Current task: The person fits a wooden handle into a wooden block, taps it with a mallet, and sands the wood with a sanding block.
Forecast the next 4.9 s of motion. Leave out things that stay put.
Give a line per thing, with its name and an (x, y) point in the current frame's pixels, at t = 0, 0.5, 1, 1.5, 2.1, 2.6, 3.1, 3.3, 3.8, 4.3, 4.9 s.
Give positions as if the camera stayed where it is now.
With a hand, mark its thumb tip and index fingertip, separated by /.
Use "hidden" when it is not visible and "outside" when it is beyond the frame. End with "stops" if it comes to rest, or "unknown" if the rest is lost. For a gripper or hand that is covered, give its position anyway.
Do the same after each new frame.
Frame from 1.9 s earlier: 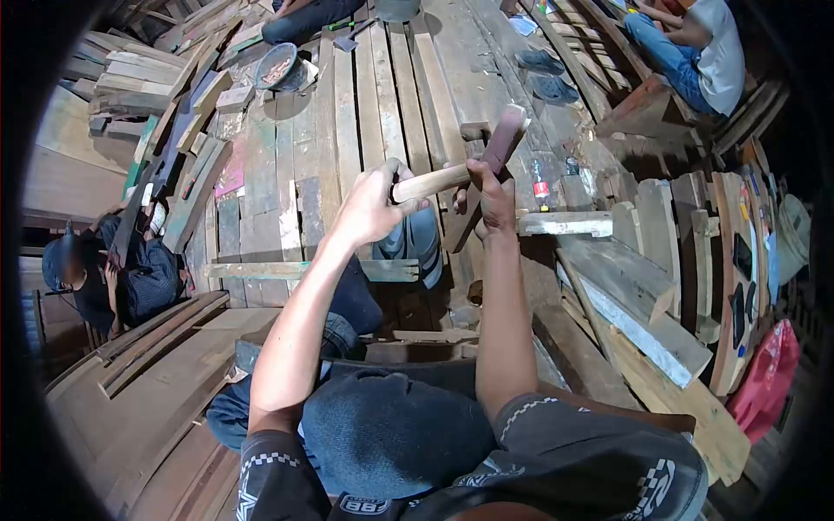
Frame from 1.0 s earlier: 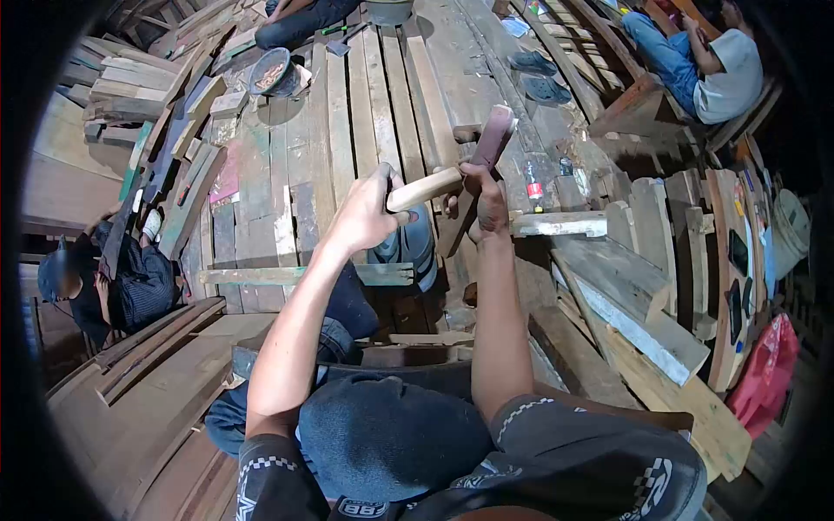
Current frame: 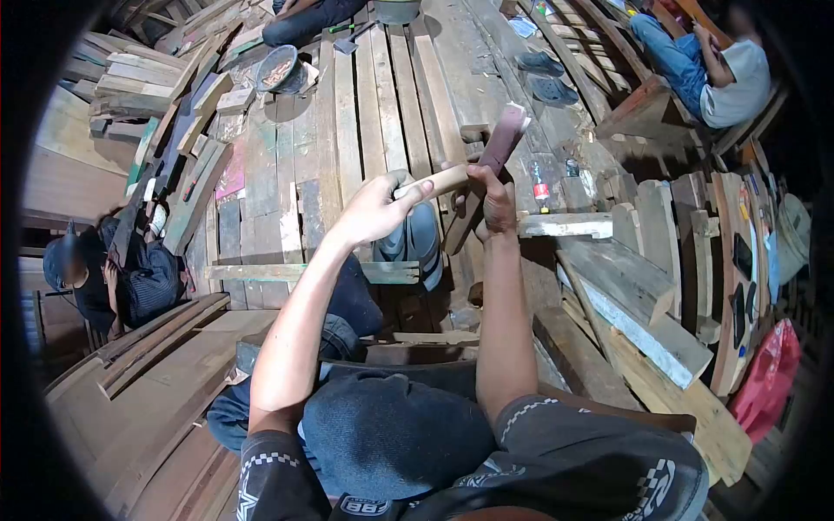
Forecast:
pale tapered wooden handle: (435, 182) (400, 149) (389, 135) (403, 141) (434, 149) (458, 162) hidden hidden hidden hidden hidden
long sanding block with reddish sandpaper: (489, 172) (484, 169) (479, 173) (472, 173) (497, 172) (496, 168) hidden hidden hidden hidden hidden
left hand: (431, 184)/(409, 206) (394, 150)/(406, 156) (378, 134)/(391, 137) (402, 151)/(393, 138) (379, 130)/(412, 150) (438, 180)/(434, 181) unknown
right hand: (473, 165)/(465, 165) (469, 165)/(465, 165) (470, 160)/(453, 171) (462, 168)/(453, 172) (478, 162)/(474, 158) (485, 156)/(478, 160) (338, 290)/(340, 268) (250, 389)/(267, 349) (257, 419)/(290, 375) outside/(327, 439) unknown

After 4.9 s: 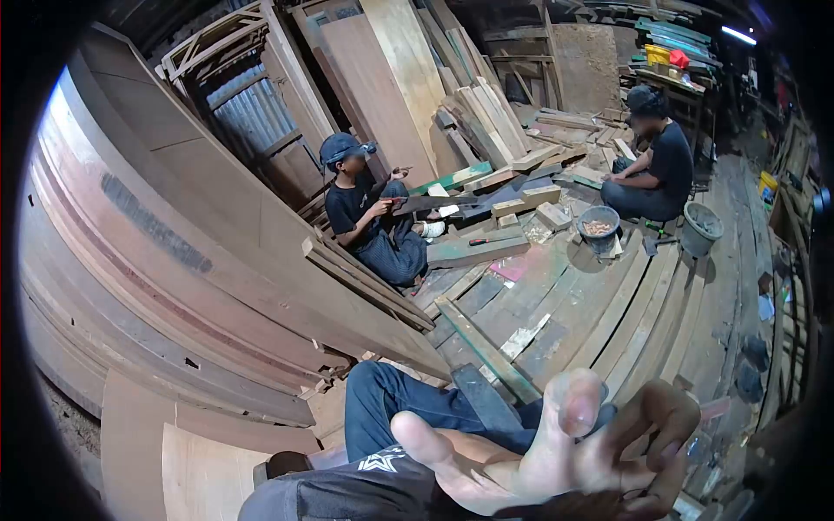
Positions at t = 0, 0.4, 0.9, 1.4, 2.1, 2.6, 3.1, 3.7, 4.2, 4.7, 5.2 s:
pale tapered wooden handle: hidden hidden hidden hidden (679, 402) (671, 396) (667, 395) (660, 392) (660, 394) hidden hidden
left hand: (429, 425)/(611, 353) (427, 428)/(605, 358) (413, 419)/(590, 408) (473, 378)/(620, 375) (620, 292)/(645, 302) (645, 361)/(650, 371) (635, 365)/(630, 348) (651, 365)/(639, 381) (654, 390)/(644, 374) (703, 405)/(721, 378) (732, 381)/(736, 364)
right hand: (612, 377)/(642, 412) (626, 372)/(675, 413) (580, 400)/(610, 429) (616, 402)/(616, 409) (697, 405)/(691, 401) (692, 403)/(686, 403) (690, 401)/(687, 401) (686, 396)/(686, 398) (682, 397)/(680, 400) (687, 394)/(687, 396) (679, 391)/(676, 392)

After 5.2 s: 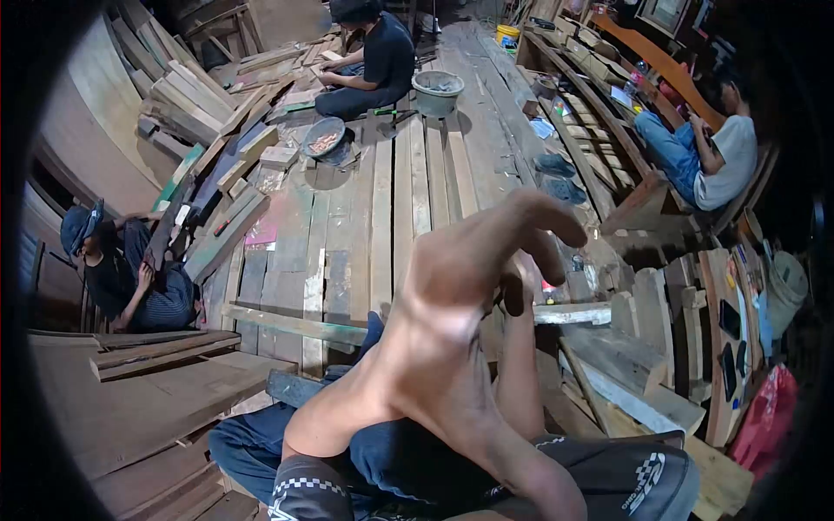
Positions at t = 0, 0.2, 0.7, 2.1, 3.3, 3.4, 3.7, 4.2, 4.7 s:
long sanding block with reddish sandpaper: hidden hidden hidden (484, 258) (458, 266) (464, 263) (458, 260) (469, 260) (484, 264)
left hand: (608, 304)/(574, 229) (570, 274)/(555, 229) (577, 277)/(561, 221) (438, 268)/(433, 256) (433, 272)/(431, 257) (433, 274)/(431, 259) (434, 269)/(434, 254) (439, 272)/(437, 255) (435, 279)/(432, 264)
right hand: (495, 250)/(493, 251) (505, 251)/(502, 250) (503, 250)/(502, 251) (471, 256)/(494, 234) (454, 270)/(458, 270) (458, 270)/(464, 270) (460, 268)/(471, 261) (467, 261)/(475, 252) (460, 271)/(471, 261)

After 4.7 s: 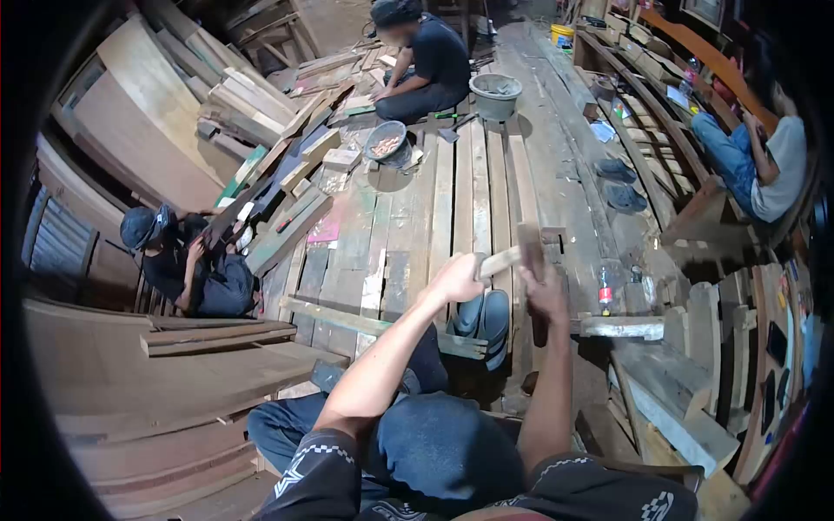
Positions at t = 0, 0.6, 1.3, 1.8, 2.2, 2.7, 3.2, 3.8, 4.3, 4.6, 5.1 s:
pale tapered wooden handle: (500, 260) (498, 262) (502, 256) (503, 257) (496, 255) (503, 258) (493, 255) (494, 259) (396, 194) (266, 287) (276, 324)
long sanding block with reddish sandpaper: (534, 271) (533, 273) (532, 265) (538, 270) (528, 260) (537, 268) (506, 267) (507, 268) (539, 260) (521, 268) (467, 304)
left hand: (482, 284)/(481, 269) (486, 284)/(482, 269) (487, 279)/(484, 263) (482, 280)/(479, 266) (491, 276)/(483, 262) (480, 281)/(477, 266) (483, 278)/(481, 264) (483, 278)/(479, 264) (389, 225)/(396, 238) (267, 309)/(281, 312) (278, 336)/(286, 331)
right hand: (510, 277)/(522, 267) (514, 275)/(525, 267) (514, 268)/(524, 269) (525, 267)/(538, 262) (515, 266)/(525, 247) (523, 269)/(539, 262) (500, 275)/(506, 260) (503, 277)/(516, 269) (525, 269)/(549, 250) (508, 283)/(528, 264) (468, 320)/(480, 302)

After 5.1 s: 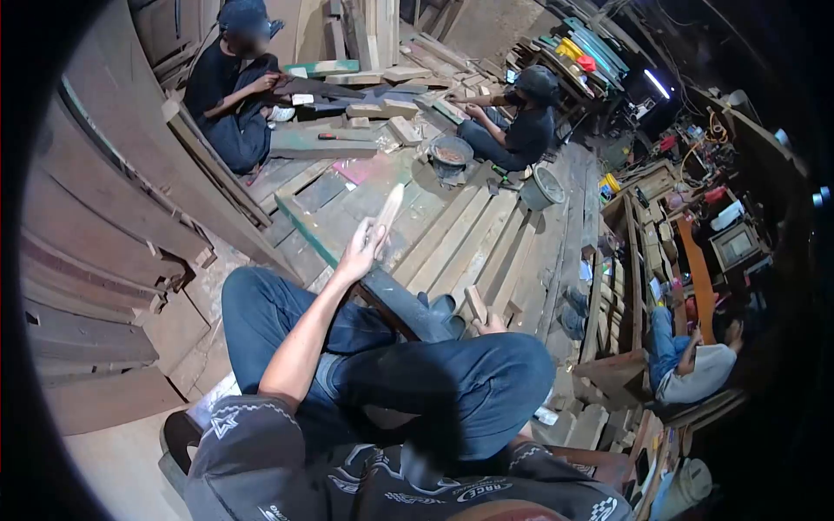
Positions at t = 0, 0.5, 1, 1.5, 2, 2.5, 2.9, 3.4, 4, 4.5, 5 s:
pale tapered wooden handle: (386, 216) (386, 224) (370, 214) (360, 189) (372, 180) (396, 206) (391, 220) (399, 215) (397, 217) (399, 221) (394, 226)
long sanding block with reddish sandpaper: (478, 309) (470, 307) (474, 314) (478, 308) (446, 141) (413, 175) (421, 184) (445, 177) stops
left hand: (383, 227)/(383, 228) (384, 236)/(381, 233) (371, 222)/(364, 217) (359, 194)/(356, 198) (374, 194)/(362, 185) (389, 231)/(379, 218) (388, 236)/(371, 218) (257, 301)/(225, 271) (278, 330)/(282, 294) (268, 295)/(249, 264) (280, 322)/(274, 281)
right hand: (474, 319)/(485, 313) (473, 338)/(482, 335) (472, 328)/(479, 329) (477, 320)/(486, 313) (451, 157)/(461, 135) (395, 176)/(399, 181) (400, 191)/(401, 192) (423, 177)/(423, 184) (421, 180)/(419, 186) (422, 184)/(423, 186) (417, 187)/(415, 184)

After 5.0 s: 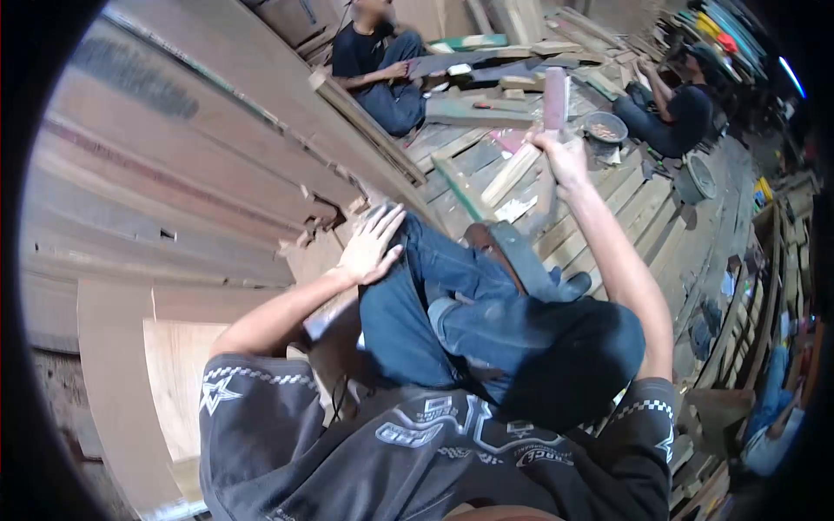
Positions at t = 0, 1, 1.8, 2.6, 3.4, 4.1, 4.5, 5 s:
pale tapered wooden handle: (511, 175) (511, 172) (514, 177) (519, 178) (541, 168) (520, 174) stops
long sanding block with reddish sandpaper: (553, 133) (555, 131) (560, 132) (562, 131) (582, 129) (543, 141) (536, 152) (551, 159)
left hand: (400, 250)/(401, 214) (395, 226)/(368, 201) (409, 246)/(378, 206) (414, 244)/(382, 204) (527, 199)/(531, 178) (520, 190)/(523, 181) (516, 188)/(521, 180) (510, 196)/(513, 184)
right hand: (531, 139)/(532, 137) (533, 135)/(536, 130) (535, 134)/(541, 133) (543, 141)/(552, 126) (556, 135)/(569, 126) (537, 151)/(554, 145) (530, 169)/(534, 140) (542, 183)/(549, 168)

